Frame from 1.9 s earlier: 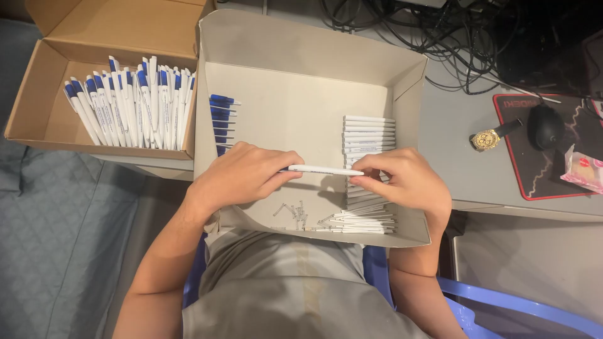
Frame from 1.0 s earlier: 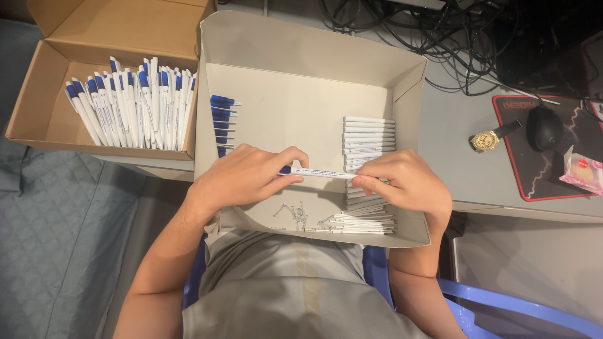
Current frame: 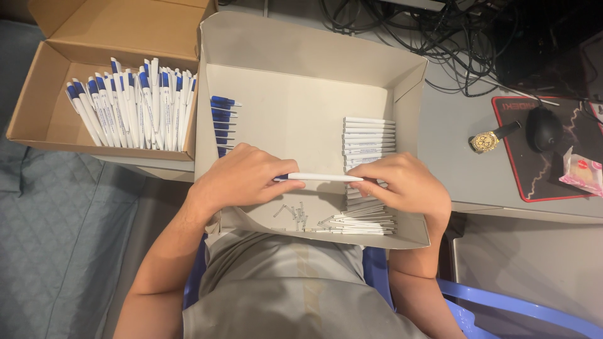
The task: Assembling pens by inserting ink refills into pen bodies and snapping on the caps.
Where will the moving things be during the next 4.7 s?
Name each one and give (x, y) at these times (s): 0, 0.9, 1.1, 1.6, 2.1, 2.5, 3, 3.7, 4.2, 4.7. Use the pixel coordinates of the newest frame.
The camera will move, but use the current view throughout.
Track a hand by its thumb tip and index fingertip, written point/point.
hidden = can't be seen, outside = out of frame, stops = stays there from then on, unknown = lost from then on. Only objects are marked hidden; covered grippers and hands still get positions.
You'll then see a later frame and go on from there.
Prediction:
white pen with blue cap: (316, 177) (318, 166) (318, 166) (318, 167) (318, 169) (318, 170) (318, 170) (317, 169) (260, 128) (122, 46)
left hand: (299, 183)/(285, 182) (300, 169)/(306, 161) (299, 171)/(307, 160) (298, 173)/(303, 164) (300, 176)/(302, 169) (298, 174)/(305, 165) (300, 174)/(310, 164) (298, 173)/(303, 167) (250, 132)/(240, 119) outside/(106, 25)
right hand: (354, 181)/(350, 187) (360, 167)/(364, 185) (360, 166)/(368, 188) (359, 167)/(368, 190) (360, 171)/(351, 176) (358, 173)/(364, 190) (359, 168)/(367, 193) (362, 168)/(353, 179) (358, 173)/(350, 174) (354, 175)/(354, 178)

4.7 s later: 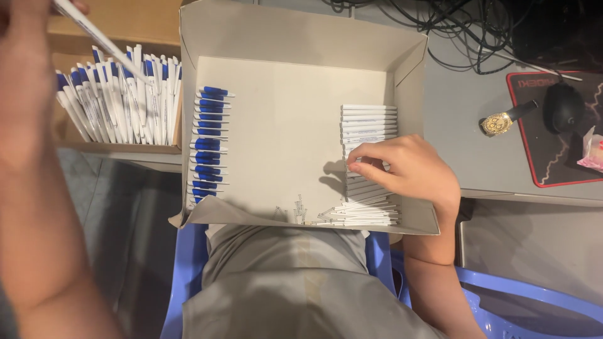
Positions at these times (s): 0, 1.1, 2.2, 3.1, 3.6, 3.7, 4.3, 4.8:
white pen with blue cap: (94, 34) hidden (133, 94) stops
thin white ink refill: hidden hidden hidden (339, 193) (351, 135) (351, 133) (354, 124) (343, 133)
small metal spring: hidden hidden hidden (295, 156) (312, 138) (313, 138) (314, 136) (315, 133)
right hand: (355, 165)/(355, 168) (354, 215)/(368, 211) (351, 213)/(357, 210) (340, 197)/(340, 194) (381, 117)/(376, 128) (384, 115)/(379, 126) (390, 107)/(384, 118) (363, 135)/(363, 144)

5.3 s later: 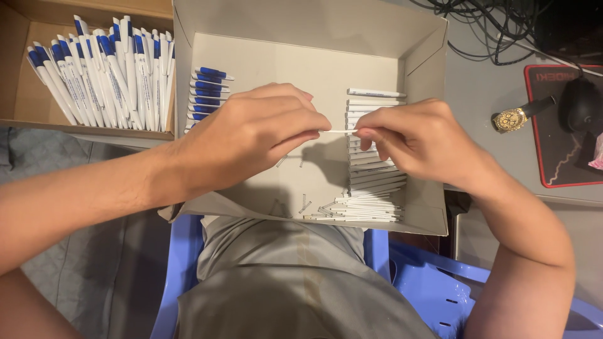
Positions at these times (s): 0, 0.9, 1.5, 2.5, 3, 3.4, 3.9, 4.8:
thin white ink refill: (339, 132) (321, 120) (302, 90) (287, 80) (293, 94) hidden hidden hidden
small metal spring: hidden hidden (329, 69) (315, 81) hidden hidden hidden hidden
white pen barrel: (376, 93) (376, 93) (374, 90) (357, 89) (345, 101) (329, 105) (325, 114) (322, 119)
left hand: (316, 137)/(324, 128) (335, 132)/(338, 131) (311, 91)/(312, 97) (271, 86)/(302, 79) (285, 96)/(305, 82) (308, 117)/(319, 87) outside (243, 200)/(236, 193)
right hand: (364, 129)/(360, 136) (342, 136)/(329, 145) (363, 91)/(367, 94) (356, 97)/(350, 84) (339, 105)/(330, 95) (328, 111)/(326, 102) (328, 124)/(321, 110) (330, 127)/(320, 120)

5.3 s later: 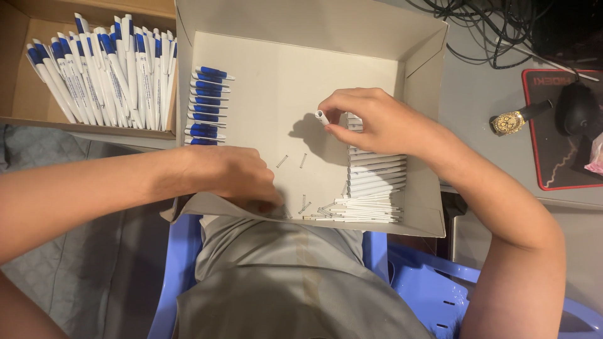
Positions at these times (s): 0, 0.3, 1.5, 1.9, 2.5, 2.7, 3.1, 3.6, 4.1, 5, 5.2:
left hand: (272, 212)/(248, 199) (260, 208)/(240, 193) (236, 188)/(229, 189) (232, 177)/(227, 174) (267, 205)/(249, 196) (281, 207)/(267, 198) (297, 196)/(276, 202) (269, 185)/(249, 194) (251, 181)/(239, 192) (286, 196)/(288, 193) (297, 195)/(298, 206)

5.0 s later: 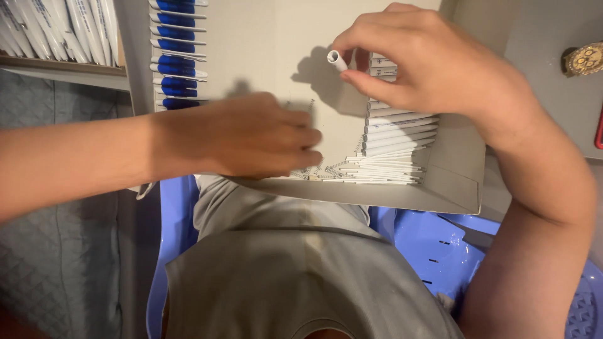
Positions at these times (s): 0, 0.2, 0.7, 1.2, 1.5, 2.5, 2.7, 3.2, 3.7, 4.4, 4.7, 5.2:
white pen barrel: (339, 62) (342, 65) (343, 59) (346, 57) (346, 57) (354, 57) (353, 60) (353, 62) (354, 58) (351, 57) (350, 54) (358, 37)
small brass-coloured pen insert: hidden hidden hidden hidden hidden (348, 42) (355, 51) (350, 54) (349, 44) (341, 44) (340, 43) (334, 20)
left hand: (292, 156)/(294, 153) (304, 153)/(305, 167) (302, 148)/(297, 166) (311, 151)/(306, 163) (302, 145)/(299, 161) (333, 25)/(346, 36) (338, 37)/(347, 41) (343, 33)/(344, 47) (338, 49)/(353, 36) outside outside outside
right hand: (342, 72)/(339, 57) (345, 73)/(343, 58) (347, 69)/(346, 55) (353, 69)/(350, 57) (352, 68)/(349, 57) (351, 73)/(358, 55) (351, 75)/(365, 60) (349, 77)/(364, 64) (353, 73)/(356, 53) (349, 71)/(357, 56) (350, 71)/(355, 56) (360, 47)/(359, 40)

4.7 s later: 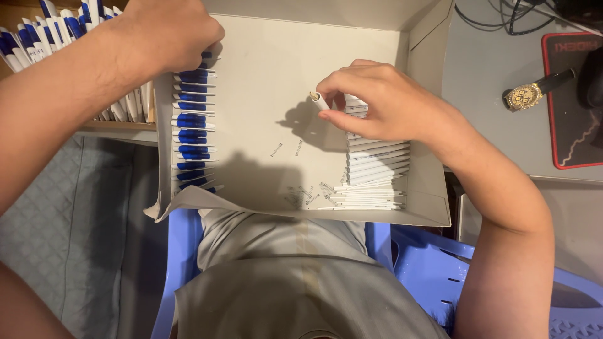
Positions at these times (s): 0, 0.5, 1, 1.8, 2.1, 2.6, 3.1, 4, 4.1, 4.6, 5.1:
white pen barrel: (320, 102) (325, 89) (326, 89) (328, 93) (339, 95) (326, 109) (332, 121) (336, 125) (334, 123) (334, 122) (334, 116)
blue pen cap with white clip: (248, 54) (265, 54) (288, 75) (292, 90) (293, 94) (252, 107) (261, 122) (267, 132) (263, 128) (268, 124) (269, 118)
small brass-coloured pen insert: (312, 94) (306, 79) (306, 81) hidden hidden hidden hidden hidden hidden hidden hidden
left hand: (178, 48)/(201, 54) (262, 60)/(272, 50) (281, 79)/(294, 73) (301, 100)/(313, 84) (308, 104)/(319, 88) (269, 112)/(275, 106) (278, 130)/(283, 122) (257, 144)/(271, 123) (256, 142)/(268, 121) (266, 132)/(278, 119) (264, 126)/(275, 114)
right hand: (322, 114)/(325, 103) (328, 96)/(326, 91) (328, 95)/(324, 88) (329, 97)/(315, 89) (329, 96)/(321, 89) (367, 115)/(367, 113) (373, 123)/(375, 121) (375, 124)/(375, 121) (372, 126)/(371, 122) (372, 124)/(370, 120) (374, 121)/(372, 115)

